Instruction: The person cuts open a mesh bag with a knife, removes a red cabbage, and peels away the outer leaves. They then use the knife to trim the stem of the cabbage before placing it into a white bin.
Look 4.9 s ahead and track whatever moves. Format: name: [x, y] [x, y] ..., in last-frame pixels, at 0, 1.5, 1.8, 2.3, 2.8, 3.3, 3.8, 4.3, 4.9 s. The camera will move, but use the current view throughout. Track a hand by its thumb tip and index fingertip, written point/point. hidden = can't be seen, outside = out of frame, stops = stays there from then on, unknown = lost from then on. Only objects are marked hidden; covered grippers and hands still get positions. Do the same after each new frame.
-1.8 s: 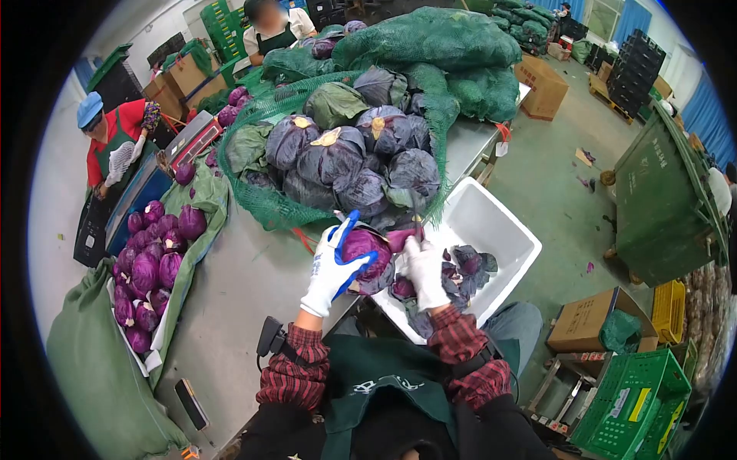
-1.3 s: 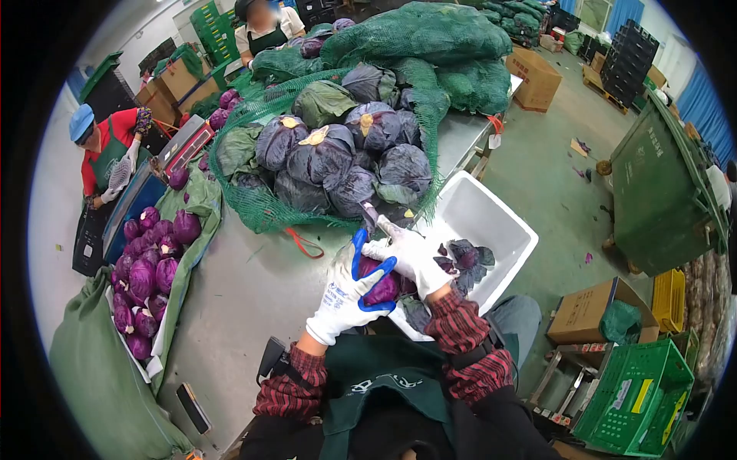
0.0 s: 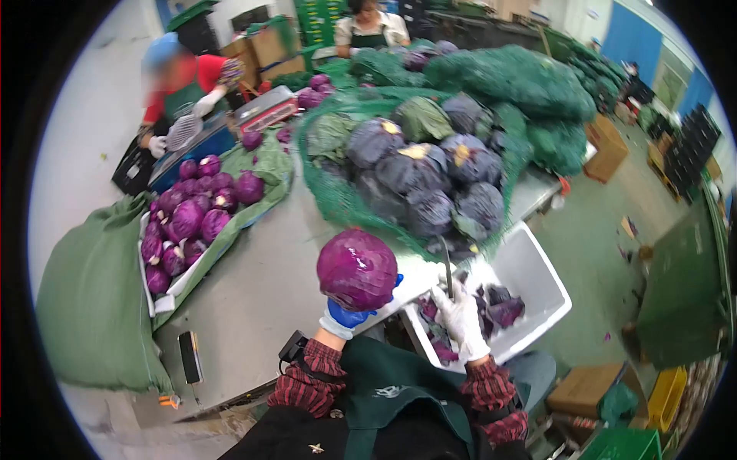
small knife: [447, 267] [509, 294] [516, 306] [508, 299] [460, 274] [449, 260] [465, 290] [460, 281] [445, 272]
large red cabbage: [357, 269] [248, 147] stops
red cabbage with pale stem: [411, 170] [417, 165] [410, 171] [396, 184] [400, 270] [392, 253] [432, 260] [428, 262] [425, 262]
left hand: [348, 266]/[378, 258] [429, 182]/[432, 139] [411, 168]/[398, 138] [399, 174]/[408, 146] [406, 266]/[435, 255] [399, 259]/[392, 225] [450, 271]/[447, 245] [442, 264]/[443, 245] [435, 260]/[435, 243]
right hand: [432, 293]/[445, 273] [498, 314]/[503, 309] [502, 326]/[502, 324] [496, 324]/[494, 323] [444, 301]/[459, 287] [439, 286]/[451, 276] [458, 317]/[475, 304] [455, 300]/[459, 301] [445, 294]/[450, 291]

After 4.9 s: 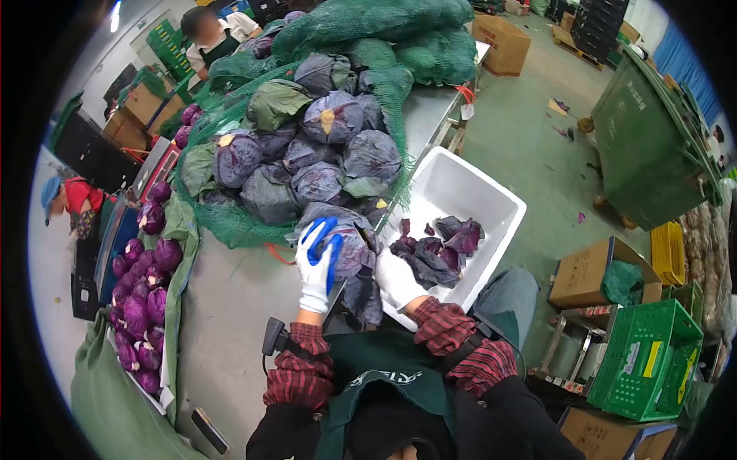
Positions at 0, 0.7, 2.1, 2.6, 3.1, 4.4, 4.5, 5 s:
small knife: [366, 240] hidden [360, 224] [437, 214] [352, 264] hidden hidden [376, 220]
red cabbage with pale stem: [337, 243] [308, 279] [315, 275] [305, 272] [298, 264] [337, 250] [339, 251] [328, 263]
left hand: [338, 240]/[331, 222] [291, 286]/[276, 263] [322, 275]/[305, 251] [291, 269]/[278, 254] [276, 253]/[277, 238] [338, 242]/[328, 225] [340, 241]/[328, 225] [305, 261]/[303, 245]
right hand: [376, 262]/[381, 256] [436, 266]/[442, 263] [362, 242]/[368, 237] [426, 220]/[437, 220] [341, 296]/[342, 295] [358, 261]/[369, 240] [357, 256]/[368, 235] [382, 234]/[382, 248]

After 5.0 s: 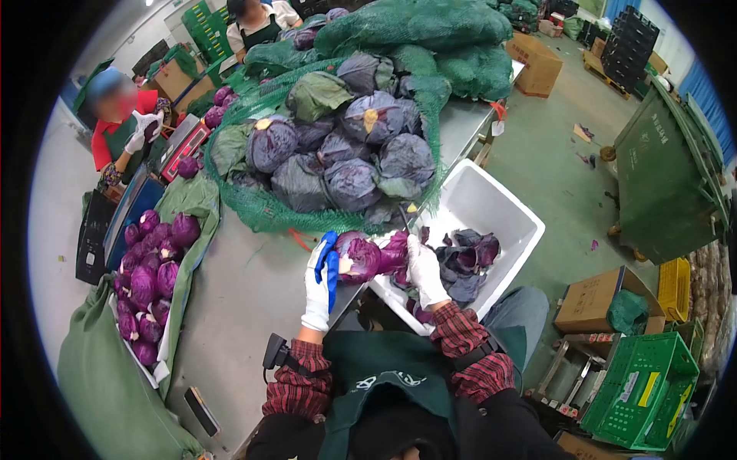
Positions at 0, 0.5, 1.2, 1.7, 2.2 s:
small knife: [405, 222] [418, 238] [410, 227] [447, 226] [402, 237]
red cabbage with pale stem: [355, 258] [362, 257] [373, 259] [371, 261] [364, 258]
left hand: [333, 253]/[332, 237] [365, 259]/[343, 228] [387, 275]/[365, 232] [377, 278]/[356, 236] [375, 274]/[351, 236]
right hand: [410, 236]/[407, 251] [423, 253]/[426, 251] [415, 251]/[415, 239] [444, 241]/[441, 238] [391, 256]/[391, 253]

